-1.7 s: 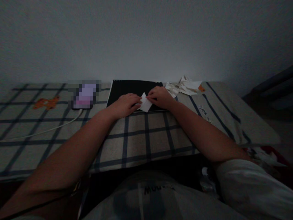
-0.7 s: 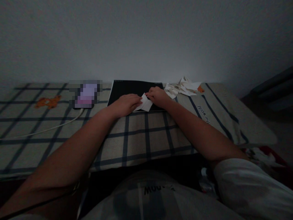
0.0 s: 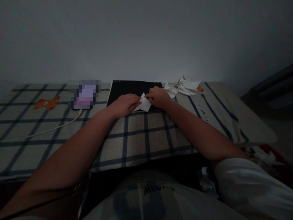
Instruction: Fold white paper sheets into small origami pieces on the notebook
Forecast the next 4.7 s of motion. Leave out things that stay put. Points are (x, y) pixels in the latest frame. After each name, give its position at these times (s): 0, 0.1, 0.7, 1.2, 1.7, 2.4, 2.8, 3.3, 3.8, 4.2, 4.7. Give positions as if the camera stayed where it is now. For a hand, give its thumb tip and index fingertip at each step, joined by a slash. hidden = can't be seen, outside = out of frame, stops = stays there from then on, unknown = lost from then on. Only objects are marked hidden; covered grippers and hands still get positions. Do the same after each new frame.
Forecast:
left hand: (139, 105)/(141, 105) (139, 105)/(141, 105) (139, 104)/(141, 105) (140, 105)/(142, 104) (142, 107)/(144, 106) (141, 106)/(145, 105) (140, 106)/(144, 103) (141, 108)/(143, 102) (141, 109)/(143, 101) stops
right hand: (149, 97)/(145, 98) (150, 98)/(146, 100) (148, 100)/(143, 100) (148, 101)/(146, 99) (146, 98)/(145, 99) (146, 105)/(145, 100) (146, 101)/(144, 98) (146, 102)/(144, 101) (146, 101)/(147, 103) (145, 101)/(146, 102) (145, 104)/(145, 102)

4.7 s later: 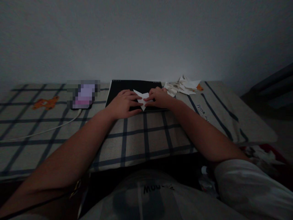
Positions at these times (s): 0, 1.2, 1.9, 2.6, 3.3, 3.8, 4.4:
left hand: (141, 111)/(144, 107) (137, 99)/(139, 99) (137, 99)/(139, 98) (138, 98)/(138, 99) (138, 100)/(138, 100) (137, 101)/(138, 101) (139, 99)/(138, 100)
right hand: (144, 104)/(144, 102) (144, 102)/(143, 101) (143, 100)/(142, 100) stops

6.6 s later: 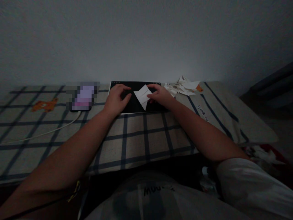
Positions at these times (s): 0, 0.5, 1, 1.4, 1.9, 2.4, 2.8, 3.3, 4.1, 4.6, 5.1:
folded white origami paper: (143, 96) (145, 100) (143, 102) (144, 102) (142, 106) (141, 106) (140, 105) (140, 104) (138, 104) (138, 102) (137, 101)
left hand: (131, 95)/(131, 90) (141, 107)/(142, 104) (139, 107)/(141, 105) (137, 105)/(139, 105) (139, 106)/(140, 105) (140, 107)/(142, 100) (139, 103)/(140, 103) (138, 103)/(141, 98) (137, 102)/(140, 98) (137, 97)/(137, 97) (135, 95)/(135, 96)
right hand: (147, 97)/(145, 87) (149, 95)/(145, 92) (149, 103)/(144, 100) (149, 103)/(148, 103) (146, 106)/(146, 106) (146, 108)/(146, 107) (146, 105)/(145, 105) (145, 101)/(145, 102) (144, 104)/(141, 105) (144, 101)/(142, 101) (145, 100)/(142, 102)

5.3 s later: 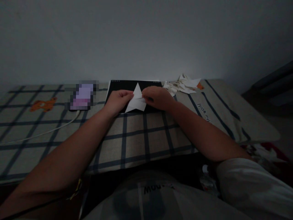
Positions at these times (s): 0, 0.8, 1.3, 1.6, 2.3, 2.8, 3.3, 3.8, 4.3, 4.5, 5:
folded white origami paper: (137, 100) (140, 102) (142, 102) (142, 101) (142, 102) (142, 102) (141, 102) (140, 104) stops
left hand: (135, 95)/(135, 95) (137, 98)/(140, 97) (141, 101)/(142, 97) (140, 101)/(141, 96) (141, 99)/(141, 97) (138, 99)/(139, 98) (139, 98)/(137, 99) (140, 100)/(138, 101) (139, 100)/(136, 104) stops
right hand: (146, 99)/(142, 99) (144, 96)/(145, 97) (145, 94)/(146, 95) (146, 94)/(146, 95) (143, 95)/(144, 95) (144, 94)/(145, 93) (143, 95)/(146, 91) (142, 97)/(145, 92) (140, 99)/(139, 89) (141, 100)/(136, 86) (142, 100)/(136, 82)

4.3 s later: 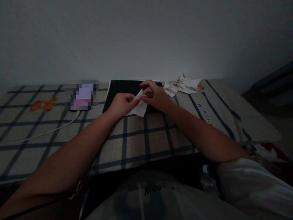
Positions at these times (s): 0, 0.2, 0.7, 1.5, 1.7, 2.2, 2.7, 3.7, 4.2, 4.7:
folded white origami paper: (140, 106) (141, 106) (142, 106) (138, 94) (137, 92) (144, 95) stops
left hand: (140, 100)/(136, 105) (139, 100)/(138, 103) (140, 100)/(138, 105) (132, 94)/(131, 100) (133, 92)/(132, 99) (143, 107)/(144, 102) (141, 108)/(142, 101) (142, 110)/(144, 103) (144, 113)/(144, 102) (143, 114)/(144, 103)
right hand: (141, 99)/(139, 89) (142, 100)/(136, 86) (143, 100)/(136, 82) (143, 93)/(144, 89) (144, 91)/(145, 90) (150, 91)/(148, 91) (150, 94)/(147, 88) (151, 97)/(149, 98) (152, 97)/(151, 100) (150, 99)/(148, 99)

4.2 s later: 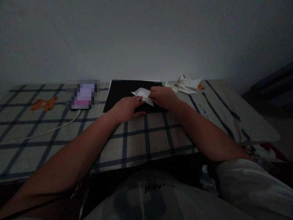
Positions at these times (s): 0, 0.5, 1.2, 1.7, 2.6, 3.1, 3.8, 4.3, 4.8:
right hand: (153, 97)/(151, 100) (151, 99)/(149, 99) (149, 101)/(149, 103) (150, 101)/(150, 102) (146, 106)/(148, 103) (151, 102)/(149, 104) (148, 104)/(146, 104) (147, 103)/(150, 103) (148, 97)/(145, 99)

